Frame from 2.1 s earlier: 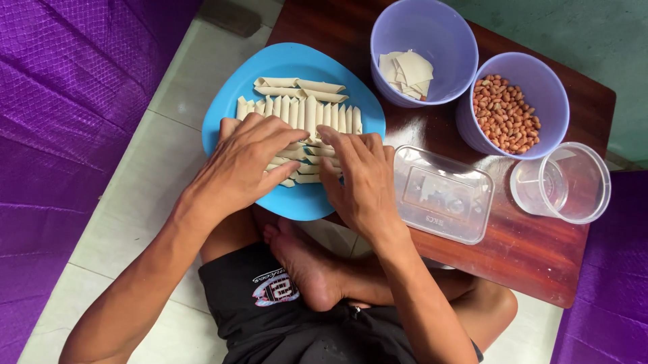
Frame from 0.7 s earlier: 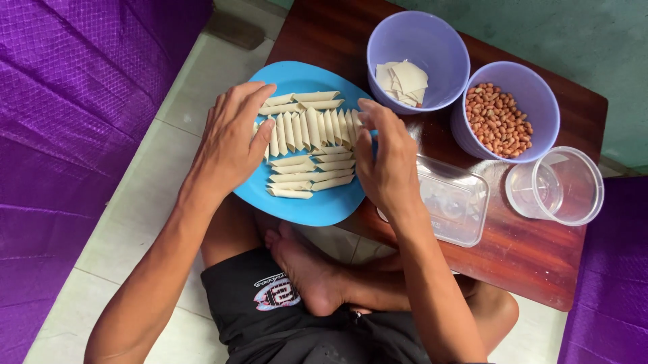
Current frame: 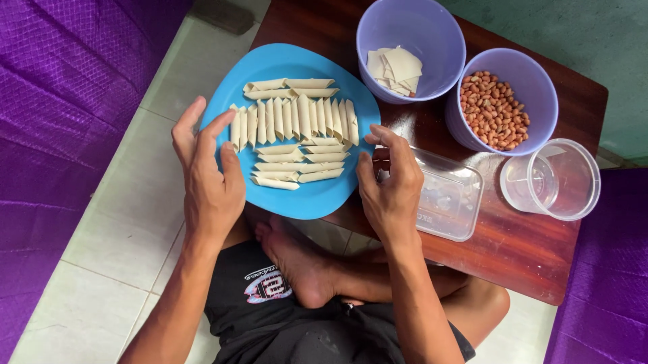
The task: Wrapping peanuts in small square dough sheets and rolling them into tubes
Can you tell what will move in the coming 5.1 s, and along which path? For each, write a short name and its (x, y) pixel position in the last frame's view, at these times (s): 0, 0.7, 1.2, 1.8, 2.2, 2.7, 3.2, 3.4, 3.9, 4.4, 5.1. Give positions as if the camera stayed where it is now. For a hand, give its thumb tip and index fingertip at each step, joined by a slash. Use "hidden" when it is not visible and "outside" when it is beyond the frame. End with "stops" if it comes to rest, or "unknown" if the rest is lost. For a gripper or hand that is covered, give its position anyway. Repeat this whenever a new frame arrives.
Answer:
blue plate with dough rolls: (291, 131) (291, 131) (291, 131) (291, 131) (291, 131) (291, 138) (284, 151) (288, 151) (284, 142) stops
left hand: (223, 146)/(231, 114) (243, 161)/(269, 148) (244, 160)/(273, 148) (245, 158)/(275, 145) (237, 155)/(265, 137) (213, 159)/(191, 131) (215, 100)/(226, 79) (214, 113)/(204, 92) (209, 121)/(205, 102) (264, 122)/(251, 89) (390, 90)/(397, 69)
right hand: (369, 152)/(375, 127) (325, 184)/(333, 158) (346, 182)/(352, 159) (354, 181)/(348, 153) (360, 182)/(356, 153) (376, 139)/(384, 111) (366, 169)/(379, 144) (367, 169)/(377, 142) (364, 156)/(375, 128) (424, 150)/(431, 165) (451, 108)/(476, 53)

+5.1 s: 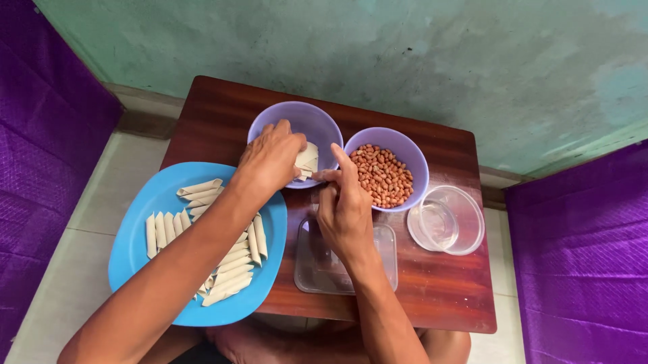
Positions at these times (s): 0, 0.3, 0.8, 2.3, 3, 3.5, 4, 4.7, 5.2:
small square dough sheet: hidden hidden hidden (310, 139) (368, 263) (362, 264) (352, 257) (359, 255) (359, 255)
left hand: (298, 172)/(300, 153) (298, 168)/(296, 161) (301, 165)/(296, 158) (305, 138)/(295, 139) (372, 262)/(372, 241) (347, 255)/(356, 225) (352, 264)/(347, 243) (350, 261)/(357, 246) (351, 263)/(357, 244)
right hand: (336, 186)/(335, 146) (335, 185)/(340, 146) (335, 187)/(341, 148) (339, 184)/(347, 150) (389, 254)/(407, 228) (380, 258)/(399, 231) (359, 271)/(373, 238) (365, 291)/(373, 262) (364, 295)/(379, 265)

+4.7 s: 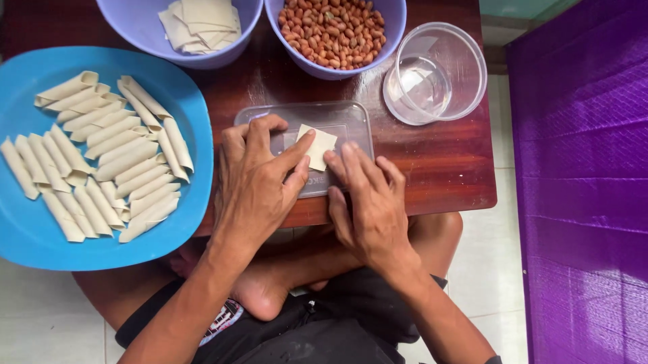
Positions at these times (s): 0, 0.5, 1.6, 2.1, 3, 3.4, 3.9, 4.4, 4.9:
small square dough sheet: (316, 148) (318, 148) (336, 164) (322, 175) (313, 184) (318, 158) (328, 162) (328, 166) (346, 150)
left hand: (306, 158)/(312, 137) (309, 160)/(313, 135) (335, 140)/(325, 154) (334, 150)/(318, 179) (328, 151)/(307, 182) (304, 146)/(304, 155) (322, 162)/(312, 129) (320, 172)/(321, 151) (310, 161)/(305, 138)
right hand: (332, 191)/(333, 152) (330, 196)/(341, 154) (365, 165)/(390, 121) (347, 129)/(360, 95) (341, 132)/(362, 99) (336, 137)/(374, 98) (340, 136)/(372, 103) (333, 136)/(375, 100) (368, 127)/(392, 104)

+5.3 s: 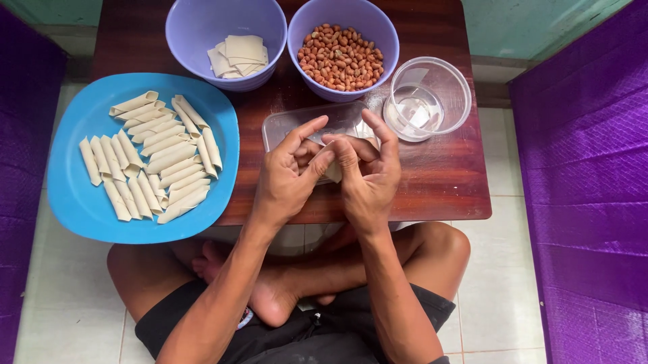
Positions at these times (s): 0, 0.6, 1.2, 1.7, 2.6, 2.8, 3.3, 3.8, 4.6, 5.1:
small square dough sheet: (330, 165) (318, 155) (308, 154) (312, 153) (301, 148) (297, 148) (295, 145) (291, 145) (320, 167) (318, 162)
left hand: (331, 153)/(323, 119) (307, 141)/(304, 113) (302, 137)/(302, 117) (301, 139)/(302, 120) (312, 137)/(318, 148) (298, 134)/(307, 145) (293, 131)/(299, 141) (298, 124)/(306, 137) (326, 144)/(320, 158) (328, 147)/(313, 162)
right hand: (340, 141)/(370, 109) (336, 154)/(367, 116) (337, 154)/(361, 118) (330, 151)/(370, 107) (318, 147)/(346, 106) (314, 148)/(344, 108) (317, 156)/(344, 116) (313, 156)/(342, 114) (341, 141)/(355, 113) (340, 140)/(351, 111)

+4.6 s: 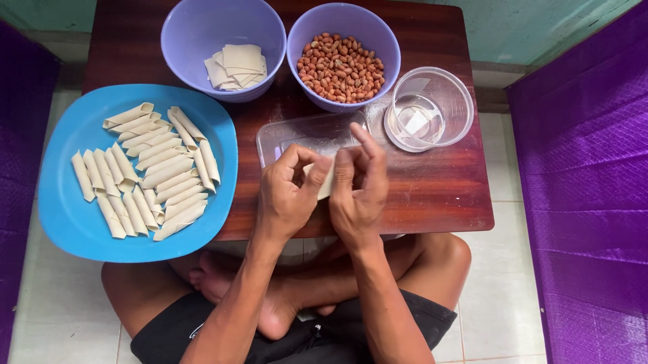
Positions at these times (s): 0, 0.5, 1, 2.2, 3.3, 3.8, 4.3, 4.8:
small square dough sheet: (322, 180) (321, 174) (319, 170) (315, 165) (320, 151) (320, 166) (318, 169) (321, 173)
clear rectangular plastic lid: (318, 155) (318, 155) (318, 155) (318, 155) (318, 155) (318, 155) (317, 171) (319, 173)
left hand: (328, 157)/(322, 170) (330, 160)/(315, 174) (312, 154)/(316, 169) (312, 156)/(319, 156) (308, 150)/(315, 142) (318, 185)/(316, 144) (319, 188)/(318, 149) (315, 187)/(317, 164)
right hand: (344, 153)/(358, 125) (343, 152)/(354, 123) (338, 153)/(344, 123) (324, 160)/(338, 123) (329, 152)/(347, 106) (343, 188)/(330, 141) (327, 190)/(321, 134) (327, 191)/(321, 139)

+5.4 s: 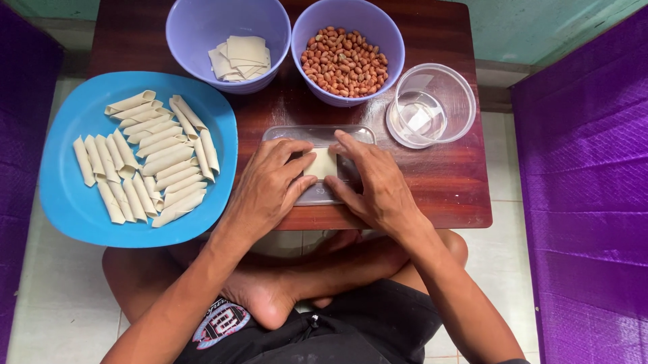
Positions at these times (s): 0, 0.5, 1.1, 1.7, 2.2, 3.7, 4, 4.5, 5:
pinch of peanuts: hidden hidden hidden hidden hidden (340, 69) (343, 153) (330, 168) (330, 171)
left hand: (315, 176)/(319, 157) (317, 181)/(317, 158) (322, 171)/(326, 154) (328, 178)/(323, 152) (316, 175)/(312, 155) (311, 77)/(327, 69) (331, 176)/(332, 146) (305, 164)/(320, 148) (314, 168)/(320, 153)
right hand: (331, 180)/(336, 132) (329, 178)/(333, 133) (335, 198)/(339, 159) (330, 177)/(341, 124) (325, 178)/(336, 124) (350, 70)/outside (346, 156)/(367, 96) (334, 173)/(339, 121) (334, 175)/(337, 127)

